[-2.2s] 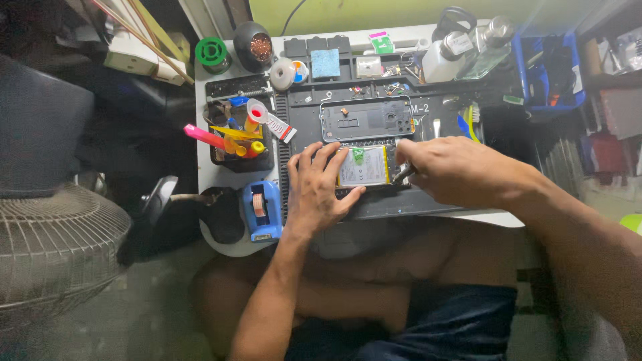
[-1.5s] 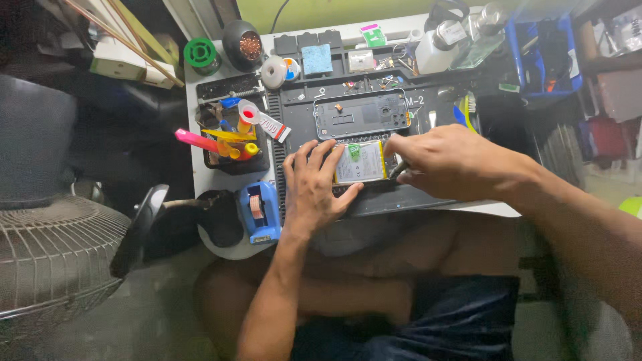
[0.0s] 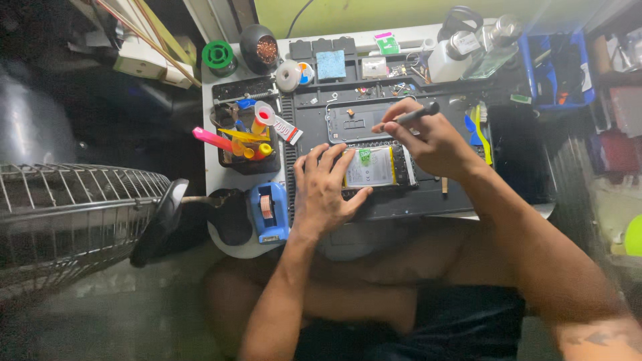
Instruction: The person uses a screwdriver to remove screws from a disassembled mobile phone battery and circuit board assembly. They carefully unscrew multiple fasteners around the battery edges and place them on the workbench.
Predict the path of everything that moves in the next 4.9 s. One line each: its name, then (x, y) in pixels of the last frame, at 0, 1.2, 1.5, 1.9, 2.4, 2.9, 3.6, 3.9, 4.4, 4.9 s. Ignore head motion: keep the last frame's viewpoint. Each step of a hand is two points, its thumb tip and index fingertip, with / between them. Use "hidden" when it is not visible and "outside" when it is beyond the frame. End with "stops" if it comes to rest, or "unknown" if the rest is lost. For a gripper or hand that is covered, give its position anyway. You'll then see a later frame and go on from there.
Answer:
black and silver precision screwdriver: (411, 116) (417, 122) (429, 144) (430, 150) (416, 184) (413, 185) (425, 175) (469, 148) (445, 169) (439, 170)
left hand: (371, 191)/(352, 153) (363, 175)/(353, 154) (377, 161)/(374, 152) (371, 159)/(372, 155) (355, 162)/(359, 152) (357, 160)/(362, 152) (351, 158)/(366, 151) (357, 171)/(347, 146) (366, 188)/(345, 154) (366, 189)/(345, 156)
right hand: (385, 127)/(382, 127) (386, 128)/(377, 126) (401, 145)/(389, 144) (407, 150)/(395, 147) (386, 183)/(382, 173) (385, 179)/(380, 172) (395, 173)/(391, 162) (438, 151)/(435, 147) (420, 176)/(419, 175) (417, 180)/(414, 178)

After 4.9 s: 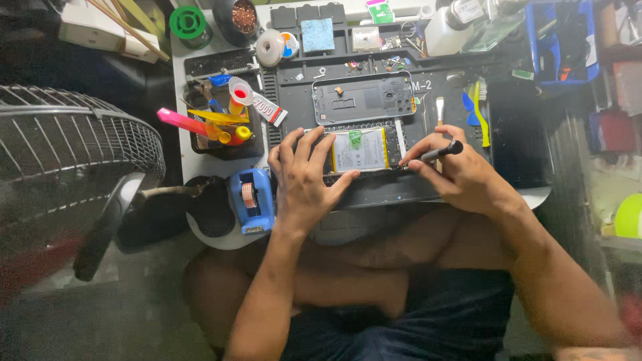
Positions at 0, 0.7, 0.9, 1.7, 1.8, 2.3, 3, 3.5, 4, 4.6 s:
black and silver precision screwdriver: (434, 154) (436, 151) (420, 153) (426, 147) (415, 153) (407, 158) (419, 154) hidden hidden (410, 157)
right hand: (410, 165)/(408, 162) (414, 152)/(440, 149) (414, 158)/(433, 145) (411, 157)/(433, 147) (415, 157)/(433, 149) (407, 168)/(416, 145) (407, 159)/(426, 148) (405, 164)/(427, 141) (410, 153)/(421, 149) (415, 156)/(422, 147)

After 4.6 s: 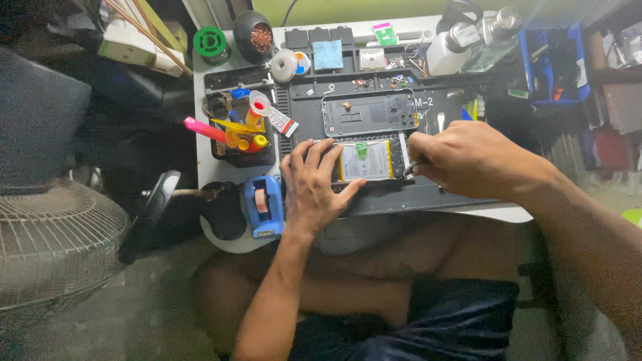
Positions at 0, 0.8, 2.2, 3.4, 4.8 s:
black and silver precision screwdriver: (414, 165) (387, 122) (422, 139) (423, 144) (440, 131)
left hand: (361, 182)/(340, 150) (361, 181)/(338, 149) (367, 153)/(368, 147) (367, 156)/(368, 153) (372, 181)/(355, 151)
right hand: (419, 165)/(425, 156) (365, 132)/(357, 131) (396, 145)/(385, 140) (396, 149)/(384, 144) (413, 142)/(414, 141)

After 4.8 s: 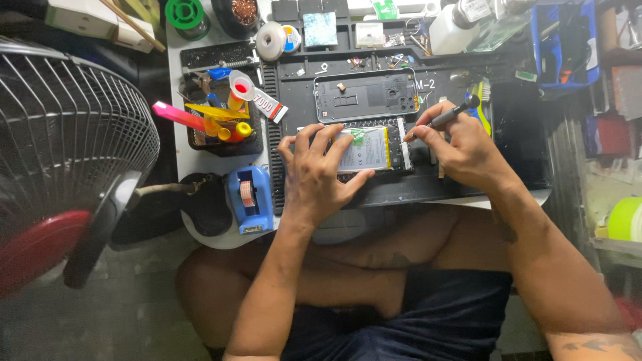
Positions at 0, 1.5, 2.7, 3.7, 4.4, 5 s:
black and silver precision screwdriver: (444, 117) (428, 118) (423, 122) (421, 120) (428, 117) (426, 118)
right hand: (415, 130)/(415, 128) (405, 138)/(429, 80) (418, 123)/(434, 114) (409, 131)/(430, 119) (412, 130)/(432, 121) (403, 141)/(420, 126)

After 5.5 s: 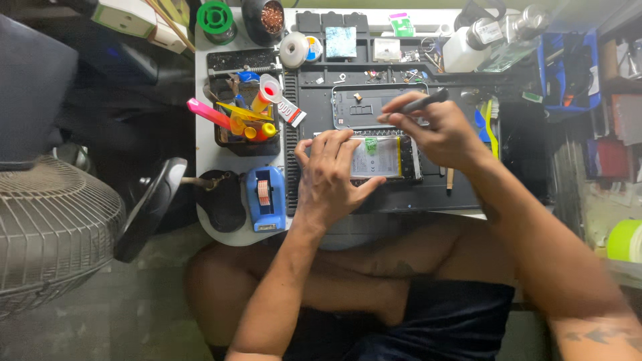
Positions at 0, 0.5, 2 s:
black and silver precision screwdriver: (415, 105) (383, 113) (424, 136)
left hand: (381, 178)/(360, 144) (383, 177)/(351, 146) (372, 159)/(367, 145)
right hand: (387, 123)/(381, 117) (366, 124)/(355, 121) (398, 144)/(386, 142)

